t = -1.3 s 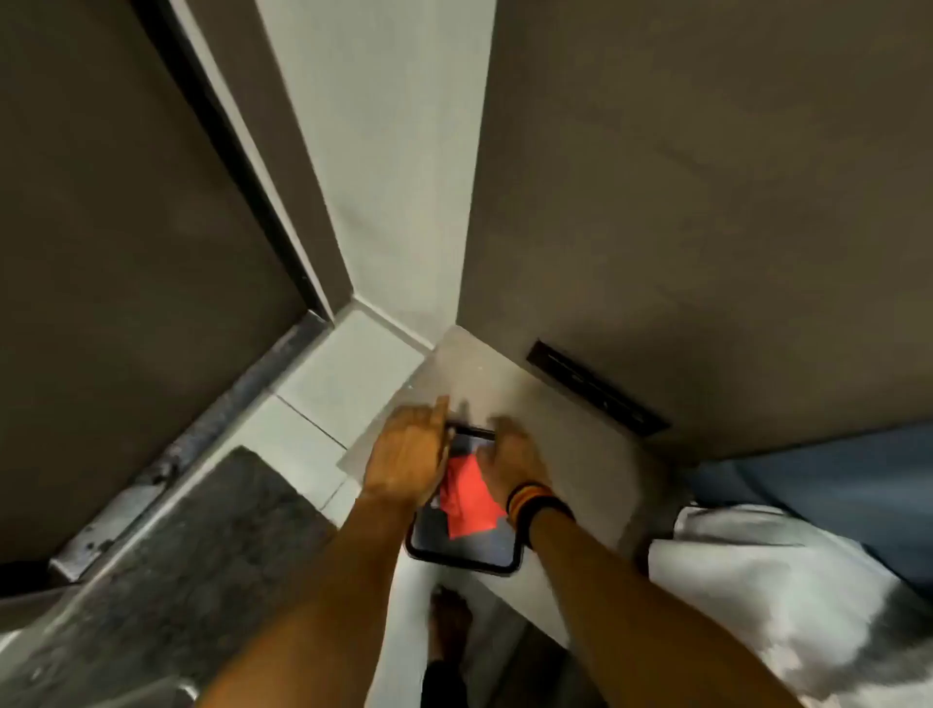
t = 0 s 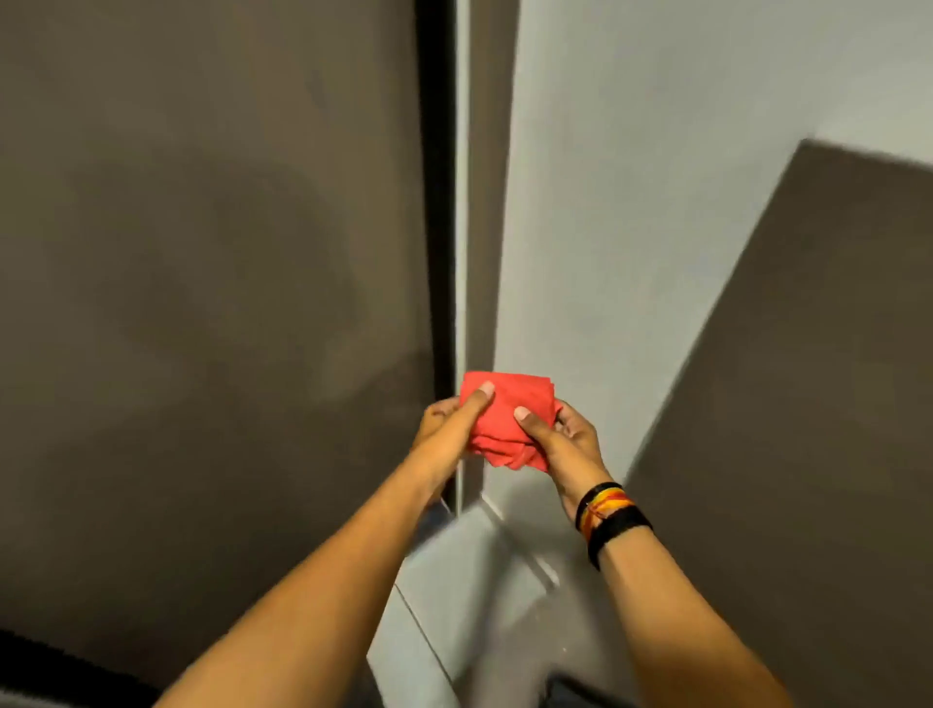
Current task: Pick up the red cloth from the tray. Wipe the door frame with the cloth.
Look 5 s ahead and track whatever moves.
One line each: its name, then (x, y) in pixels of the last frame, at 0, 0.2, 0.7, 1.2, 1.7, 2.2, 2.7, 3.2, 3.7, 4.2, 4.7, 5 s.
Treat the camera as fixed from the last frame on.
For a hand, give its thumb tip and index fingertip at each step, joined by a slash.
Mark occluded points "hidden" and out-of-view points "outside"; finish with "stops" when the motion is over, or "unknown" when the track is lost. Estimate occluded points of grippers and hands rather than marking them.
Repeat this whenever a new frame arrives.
folded red cloth: (507, 418) (264, 135) hidden hidden hidden hidden hidden hidden hidden hidden hidden hidden
left hand: (494, 394)/(499, 413) (268, 142)/(291, 176) unknown
right hand: (516, 416)/(518, 405) (300, 150)/(388, 77) unknown

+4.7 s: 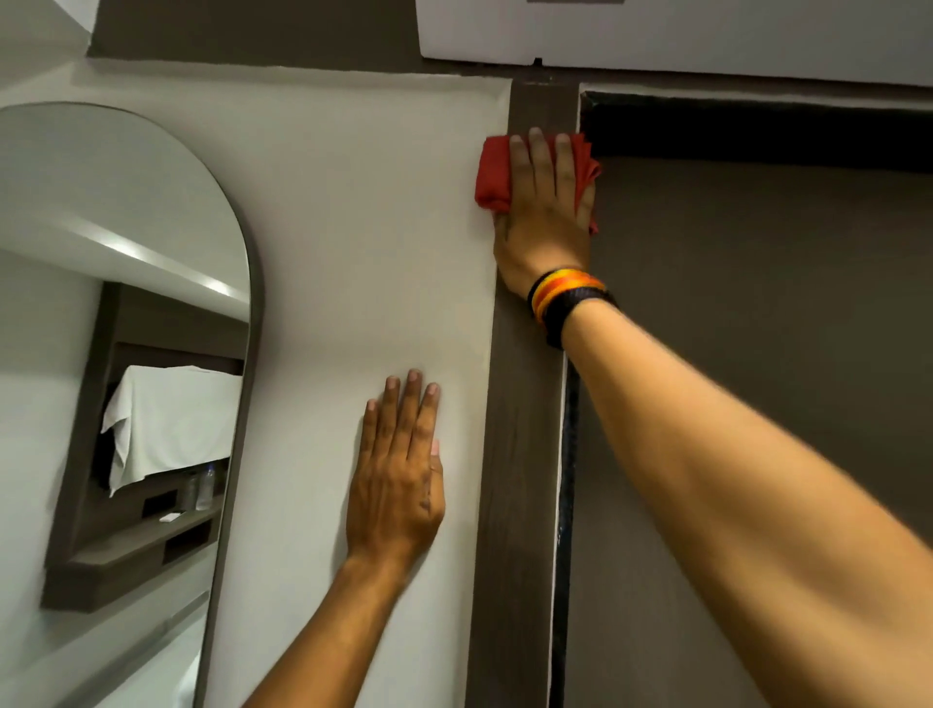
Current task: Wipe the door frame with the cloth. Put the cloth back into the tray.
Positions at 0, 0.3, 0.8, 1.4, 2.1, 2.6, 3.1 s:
folded red cloth: (536, 177) (523, 397) outside (517, 484) (636, 527) outside hidden
left hand: (430, 444)/(425, 385) (431, 458)/(433, 397) (434, 597)/(434, 533) (439, 595)/(436, 531) (583, 529)/(571, 515) outside unknown
right hand: (506, 208)/(522, 137) (485, 431)/(507, 361) outside (482, 519)/(504, 445) (635, 586)/(653, 514) outside unknown

